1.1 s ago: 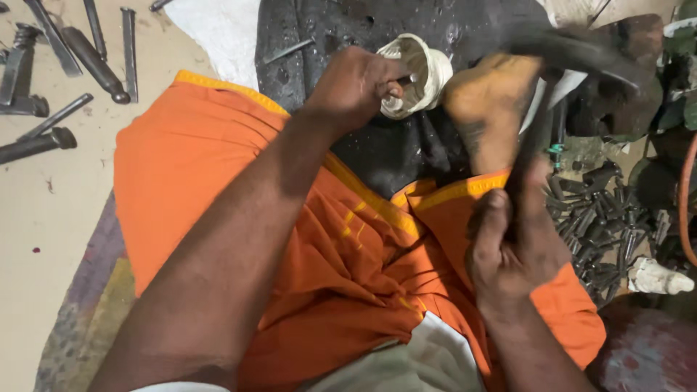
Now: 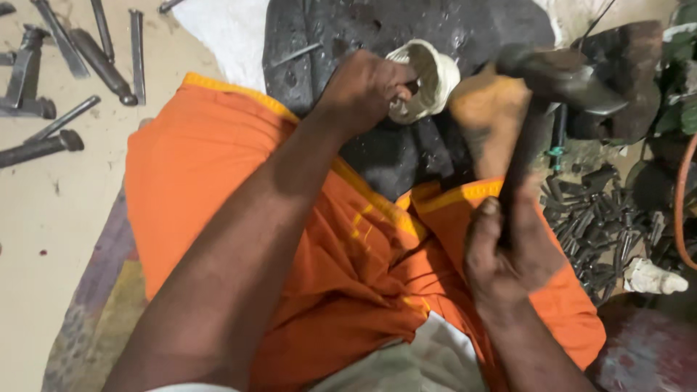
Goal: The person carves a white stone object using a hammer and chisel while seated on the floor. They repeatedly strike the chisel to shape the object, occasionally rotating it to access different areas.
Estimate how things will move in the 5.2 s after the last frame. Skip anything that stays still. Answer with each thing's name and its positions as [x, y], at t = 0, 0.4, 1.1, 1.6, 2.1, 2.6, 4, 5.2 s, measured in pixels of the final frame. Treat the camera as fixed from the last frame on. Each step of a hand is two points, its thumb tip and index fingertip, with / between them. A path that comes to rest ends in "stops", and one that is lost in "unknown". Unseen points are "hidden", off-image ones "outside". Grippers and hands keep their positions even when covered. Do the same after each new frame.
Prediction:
dark-handled metal hammer: [537, 120] [456, 115] [472, 123] [509, 105] [548, 98] [550, 88] [610, 122] [506, 109]
small steel chisel: [411, 85] [409, 86] [411, 83] [413, 83] [416, 86] [418, 83] [385, 30] [404, 86]
left hand: [408, 80]/[405, 87] [410, 88]/[410, 84] [412, 85]/[405, 88] [418, 86]/[409, 84] [420, 88]/[409, 87] [424, 89]/[408, 87] [402, 48]/[403, 56] [398, 93]/[397, 99]
right hand: [486, 200]/[507, 165] [468, 199]/[483, 165] [492, 194]/[509, 160] [501, 183]/[524, 140] [509, 189]/[526, 147] [513, 186]/[523, 154] [529, 195]/[580, 154] [484, 189]/[485, 173]

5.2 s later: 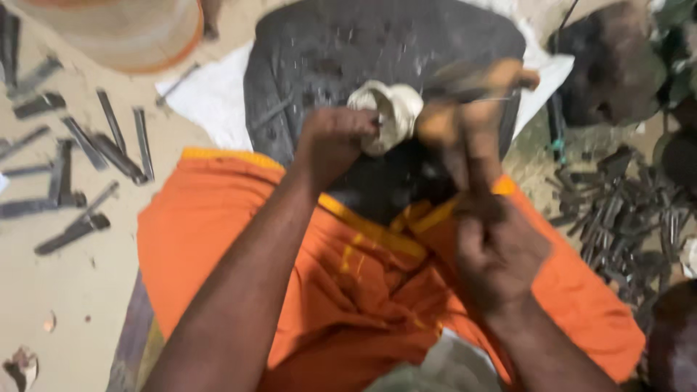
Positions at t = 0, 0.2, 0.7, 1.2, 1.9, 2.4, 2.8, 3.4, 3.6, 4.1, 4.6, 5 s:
dark-handled metal hammer: [463, 125] [416, 132] [458, 137] [450, 138] [431, 145] [471, 139] [427, 147] [451, 137] [421, 135] [431, 128] [438, 122] [415, 132]
left hand: [372, 125]/[372, 131] [370, 124]/[369, 128] [369, 123]/[371, 124] [370, 129]/[372, 127] [373, 126]/[375, 126] [375, 122]/[381, 113] [377, 125]/[383, 119] [381, 122]/[379, 119] [380, 120]/[378, 121] [383, 126]/[381, 126] [388, 128]/[384, 130] [386, 125]/[387, 128]
right hand: [461, 202]/[456, 187] [450, 209]/[446, 187] [466, 207]/[478, 174] [448, 210]/[448, 187] [440, 206]/[445, 174] [477, 209]/[491, 176] [455, 214]/[459, 189] [461, 209]/[462, 176] [459, 208]/[458, 165] [464, 202]/[459, 158] [459, 198]/[459, 157] [453, 202]/[448, 156]

